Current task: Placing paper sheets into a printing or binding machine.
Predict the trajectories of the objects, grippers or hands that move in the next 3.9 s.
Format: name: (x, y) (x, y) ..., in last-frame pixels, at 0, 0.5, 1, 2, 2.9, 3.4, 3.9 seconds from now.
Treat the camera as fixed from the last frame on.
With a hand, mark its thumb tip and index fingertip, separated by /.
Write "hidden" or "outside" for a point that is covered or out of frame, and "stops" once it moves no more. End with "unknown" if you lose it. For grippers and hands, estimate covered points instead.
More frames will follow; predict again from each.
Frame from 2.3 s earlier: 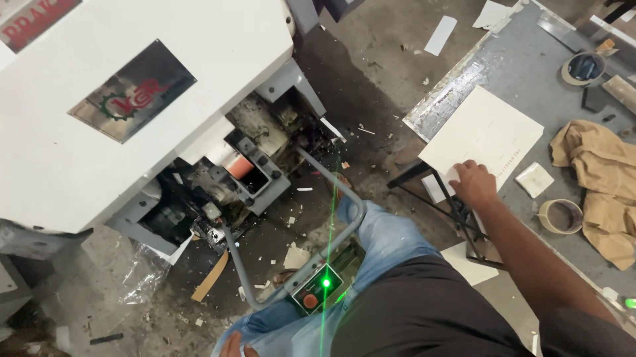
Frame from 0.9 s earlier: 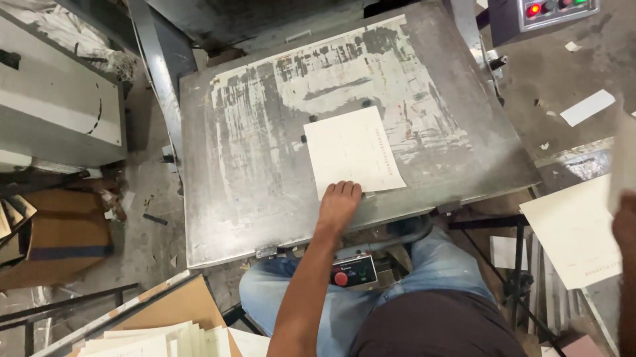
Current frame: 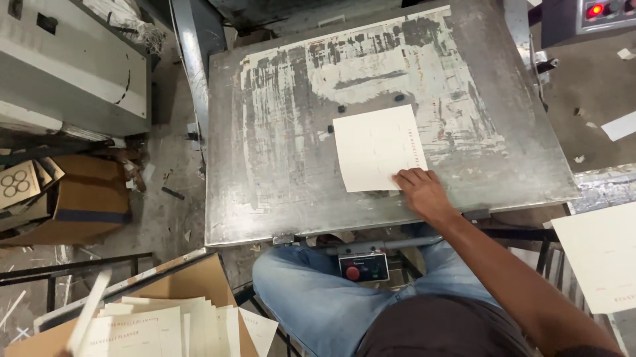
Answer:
cream printed planner sheet: (281, 219) (142, 332) stops
cream printed planner sheet: (380, 149) (378, 146) (372, 154) hidden hidden (378, 116) (375, 152)
cream printed planner sheet: (602, 256) (602, 256) (602, 256) (602, 256) (629, 265) (576, 202) (520, 134)
right hand: (408, 190)/(396, 176) (404, 186)/(394, 174) (381, 194)/(387, 167) (540, 266)/(583, 253) (576, 287)/(586, 274) unknown

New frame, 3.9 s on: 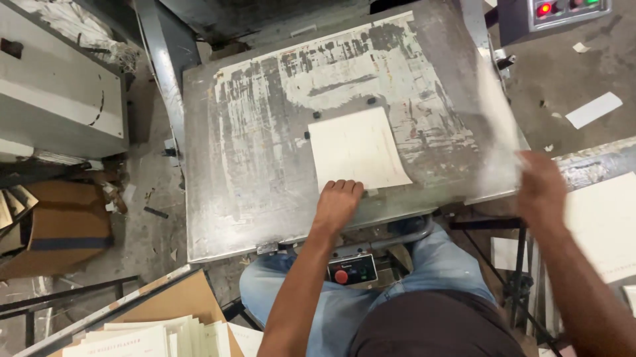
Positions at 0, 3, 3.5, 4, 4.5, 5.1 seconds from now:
cream printed planner sheet: (358, 151) hidden hidden hidden outside outside
cream printed planner sheet: (499, 124) hidden hidden (339, 101) (350, 152) (244, 215)
cream printed planner sheet: (599, 228) (599, 228) (631, 254) (606, 223) (519, 117) (354, 157)
left hand: (353, 196)/(356, 189) (277, 280)/(275, 266) (288, 277)/(289, 263) (341, 178)/(339, 172) (346, 200)/(349, 192) (230, 265)/(238, 254)
right hand: (528, 172)/(521, 161) (546, 270)/(560, 259) (556, 270)/(568, 257) (591, 253)/(597, 248) (542, 176)/(538, 183) (385, 194)/(374, 182)

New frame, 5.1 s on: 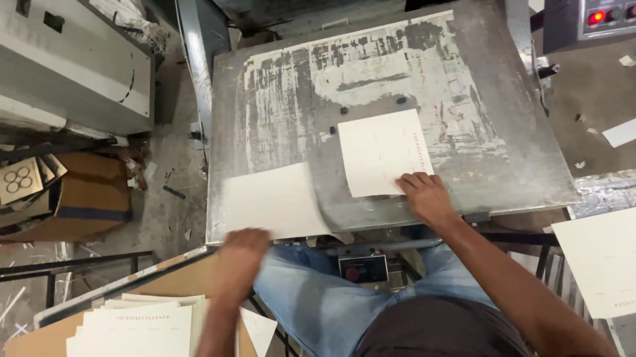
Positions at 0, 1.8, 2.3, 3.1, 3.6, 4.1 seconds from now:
cream printed planner sheet: (273, 202) hidden hidden hidden (171, 292) (171, 292)
cream printed planner sheet: (385, 153) (389, 75) (389, 75) (389, 75) (389, 75) (389, 132)
cream printed planner sheet: (601, 261) (601, 261) (601, 261) outside (589, 177) (518, 96)
right hand: (410, 192)/(400, 179) (487, 168)/(496, 154) (562, 264)/(593, 254) (582, 264)/(598, 252) unknown

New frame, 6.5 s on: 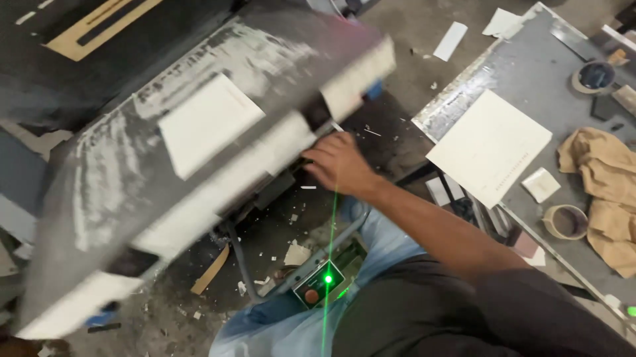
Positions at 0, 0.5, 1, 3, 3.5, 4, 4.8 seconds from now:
cream printed planner sheet: (211, 125) hidden hidden outside outside stops
cream printed planner sheet: (489, 148) (489, 148) (493, 144) (250, 187) (247, 187) (252, 195) hidden
right hand: (312, 170)/(308, 156) (457, 188)/(470, 163) (469, 183)/(471, 167) (301, 202)/(285, 198) (297, 203)/(282, 197) (285, 216)/(277, 191) (362, 174)/(361, 162)

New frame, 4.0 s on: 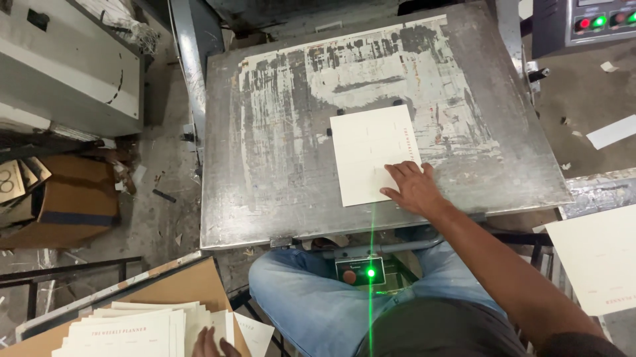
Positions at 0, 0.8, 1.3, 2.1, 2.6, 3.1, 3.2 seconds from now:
cream printed planner sheet: (376, 155) hidden hidden hidden (382, 136) (379, 179) (347, 196)
cream printed planner sheet: (598, 258) (598, 258) (598, 258) (631, 261) outside (448, 143) (406, 159)
right hand: (383, 191)/(390, 166) (481, 202)/(488, 191) (563, 286)/(584, 273) (585, 290)/(593, 276) outside (484, 189)/(473, 173) (437, 199)/(425, 185)

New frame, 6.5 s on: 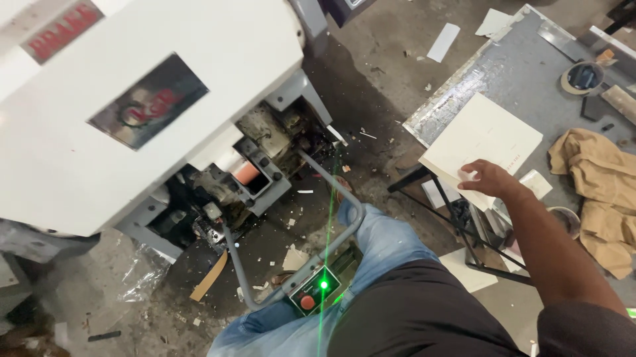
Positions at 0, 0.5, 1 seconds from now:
cream printed planner sheet: hidden (174, 143) (238, 200)
cream printed planner sheet: (481, 147) (477, 143) (389, 83)
right hand: (460, 188)/(463, 171) (483, 167)/(481, 164) (438, 114)/(435, 114)

